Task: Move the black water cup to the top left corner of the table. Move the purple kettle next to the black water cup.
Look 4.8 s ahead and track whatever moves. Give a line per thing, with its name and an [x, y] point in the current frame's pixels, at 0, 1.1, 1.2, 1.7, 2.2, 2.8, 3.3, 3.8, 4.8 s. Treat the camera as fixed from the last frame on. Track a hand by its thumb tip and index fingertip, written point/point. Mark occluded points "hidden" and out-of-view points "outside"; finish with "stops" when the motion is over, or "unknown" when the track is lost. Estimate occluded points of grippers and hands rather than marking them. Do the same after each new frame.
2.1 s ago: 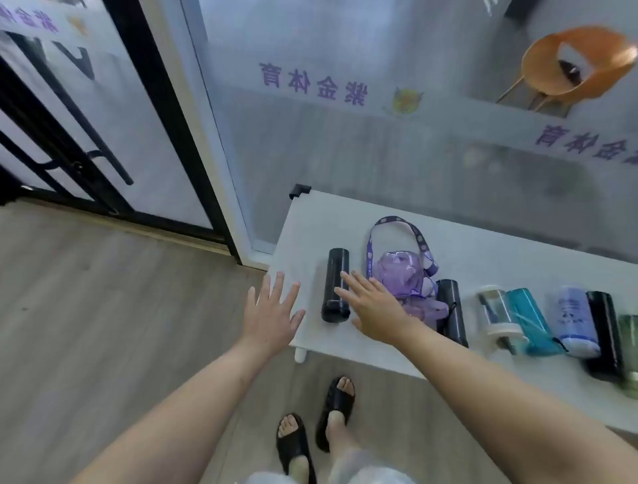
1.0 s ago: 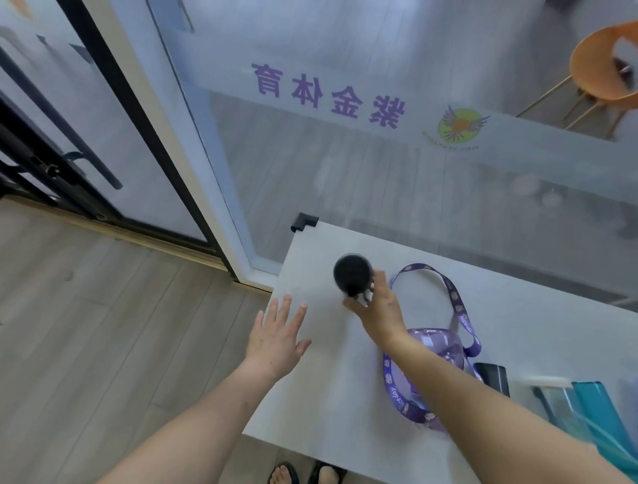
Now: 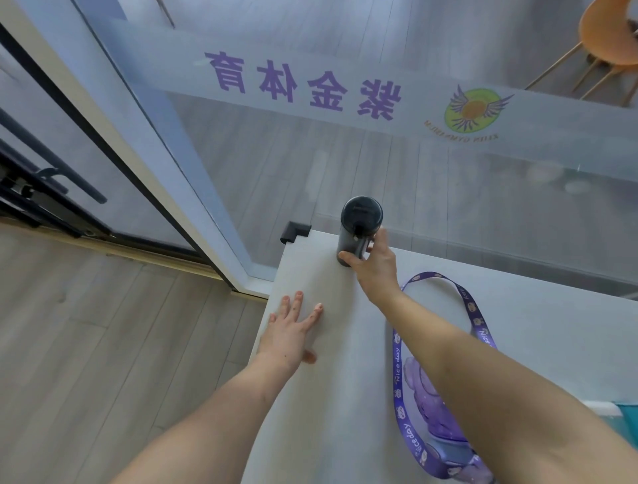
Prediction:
purple kettle with strap: [434, 409] [434, 409] [434, 409] [434, 409] [448, 407] [456, 345] [457, 351] [456, 338] [431, 274]
left hand: [310, 352]/[318, 300] [347, 373]/[344, 328] [359, 399]/[355, 341] [361, 407]/[358, 342] [361, 407]/[357, 342] [361, 405]/[358, 341] [361, 404]/[358, 341] [361, 405]/[358, 342] [356, 409]/[366, 337]
right hand: [341, 254]/[365, 231] [456, 357]/[456, 334] [472, 399]/[474, 370] outside/[465, 406] [508, 466]/[493, 449] [508, 319]/[498, 322] [462, 346]/[486, 319] [474, 360]/[468, 305] [439, 296]/[449, 242]

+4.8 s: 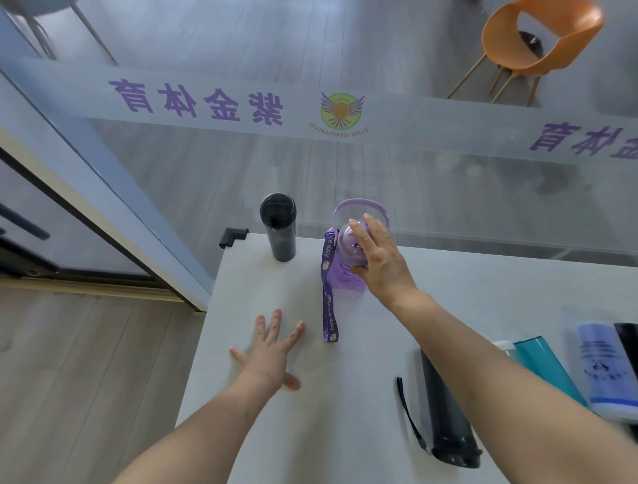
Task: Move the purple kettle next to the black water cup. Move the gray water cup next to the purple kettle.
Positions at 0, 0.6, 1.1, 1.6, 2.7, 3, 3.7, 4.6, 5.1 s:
gray water cup with wrist strap: [449, 414] [449, 414] [449, 414] [449, 414] [452, 401] [446, 327] [462, 284] [431, 248] [431, 243]
left hand: [297, 386]/[302, 321] [297, 385]/[302, 320] [298, 385]/[302, 320] [296, 385]/[302, 320] [369, 428]/[372, 374] [379, 405]/[372, 356] [397, 387]/[390, 330] stops
right hand: [356, 272]/[354, 223] [356, 267]/[353, 218] [353, 267]/[350, 219] [349, 271]/[352, 216] [451, 396]/[423, 371] [432, 341]/[439, 308] [430, 303]/[450, 287] [407, 271]/[426, 251] [411, 266]/[428, 246]

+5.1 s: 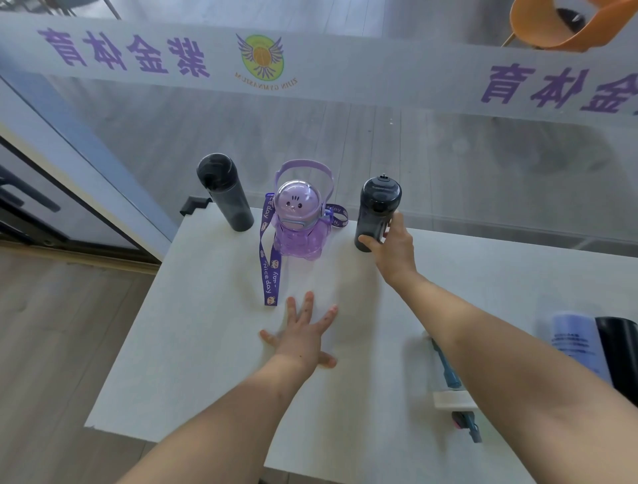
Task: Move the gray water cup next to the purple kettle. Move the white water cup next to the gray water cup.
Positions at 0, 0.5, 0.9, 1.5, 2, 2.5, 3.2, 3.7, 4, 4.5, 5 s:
white cup with straw and handle: [451, 384] [451, 384] [451, 384] [451, 384] [455, 372] [452, 349] [456, 283] [459, 282] [457, 281] [456, 257] [447, 233]
left hand: [333, 363]/[335, 305] [333, 362]/[335, 305] [334, 363]/[335, 305] [333, 361]/[335, 304] [373, 399]/[382, 346] [365, 401]/[382, 348] [383, 382]/[389, 325] [383, 380]/[392, 326] [385, 379]/[390, 326] [407, 358]/[400, 300] [404, 357]/[400, 300]
right hand: [362, 239]/[382, 218] [363, 239]/[382, 218] [363, 239]/[383, 217] [380, 253]/[396, 235] [458, 416]/[454, 380] [460, 402]/[450, 369] [473, 262]/[457, 260] [446, 293]/[473, 253] [456, 299]/[465, 250] [446, 271]/[463, 244] [439, 241]/[457, 217]

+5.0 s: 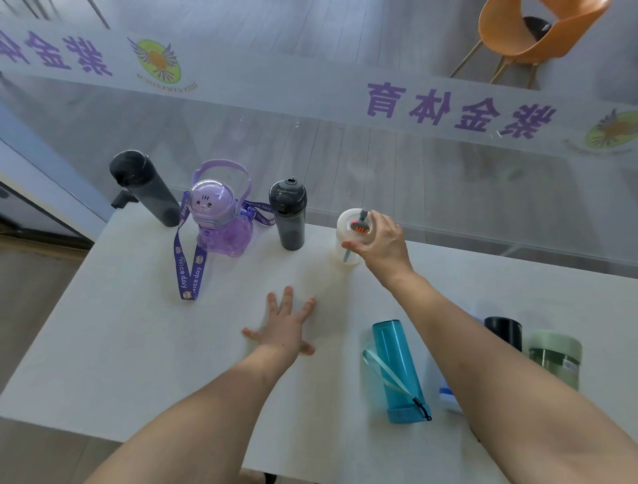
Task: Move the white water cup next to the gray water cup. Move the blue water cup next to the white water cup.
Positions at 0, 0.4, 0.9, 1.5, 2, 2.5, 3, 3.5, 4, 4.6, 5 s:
blue water cup: [399, 371] [399, 371] [399, 371] [399, 371] [392, 365] [401, 291] [417, 291] [413, 288] [414, 283] [424, 251] [427, 244]
left hand: [310, 350]/[314, 297] [311, 349]/[315, 297] [312, 350]/[314, 296] [310, 350]/[314, 298] [325, 370]/[328, 318] [325, 369]/[329, 318] [326, 368]/[329, 317] [325, 368]/[330, 317] [359, 352]/[356, 292] stops
right hand: [343, 243]/[364, 221] [344, 242]/[364, 220] [344, 242]/[367, 217] [386, 334]/[396, 303] [400, 414]/[380, 376] [406, 276]/[402, 276] [418, 268]/[436, 257] [420, 299]/[416, 259] [392, 311]/[434, 284] [409, 271]/[429, 254] [413, 264]/[430, 246]

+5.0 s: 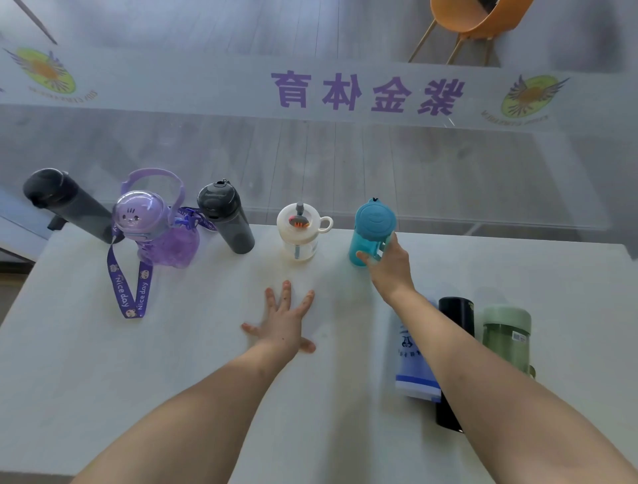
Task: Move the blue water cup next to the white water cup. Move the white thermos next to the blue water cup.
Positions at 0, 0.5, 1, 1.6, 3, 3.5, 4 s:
white thermos with blue stripe: [416, 361] [416, 361] [416, 361] [416, 361] [457, 267] [479, 264] [469, 244]
left hand: [314, 348]/[312, 290] [314, 349]/[311, 289] [314, 349]/[312, 289] [312, 348]/[310, 289] [367, 350]/[363, 311] [395, 349]/[384, 295] [395, 349]/[385, 296]
right hand: [360, 254]/[376, 234] [367, 253]/[381, 228] [369, 250]/[380, 224] [381, 263]/[397, 240] [458, 236]/[445, 244] [481, 240]/[466, 236] [447, 258]/[464, 224]

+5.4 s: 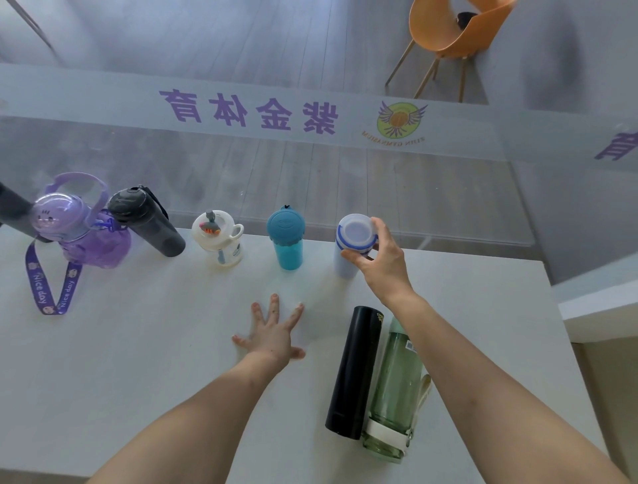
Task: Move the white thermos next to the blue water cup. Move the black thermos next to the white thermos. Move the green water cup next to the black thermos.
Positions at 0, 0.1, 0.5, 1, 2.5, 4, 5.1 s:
black thermos: [354, 371] [354, 371] [354, 371] [353, 372] [420, 257] [425, 247] [425, 247]
green water cup: [395, 391] [395, 391] [395, 391] [395, 391] [395, 391] [395, 391] [433, 363]
left hand: [303, 353]/[300, 302] [303, 353]/[301, 301] [303, 353]/[300, 301] [301, 356]/[300, 307] [353, 350]/[355, 305] [353, 350]/[355, 305] [337, 390]/[343, 352]
right hand: [344, 250]/[370, 220] [344, 250]/[369, 220] [343, 253]/[373, 219] [371, 353]/[343, 348] [402, 281]/[425, 260] [416, 280]/[441, 259] [445, 382]/[448, 343]

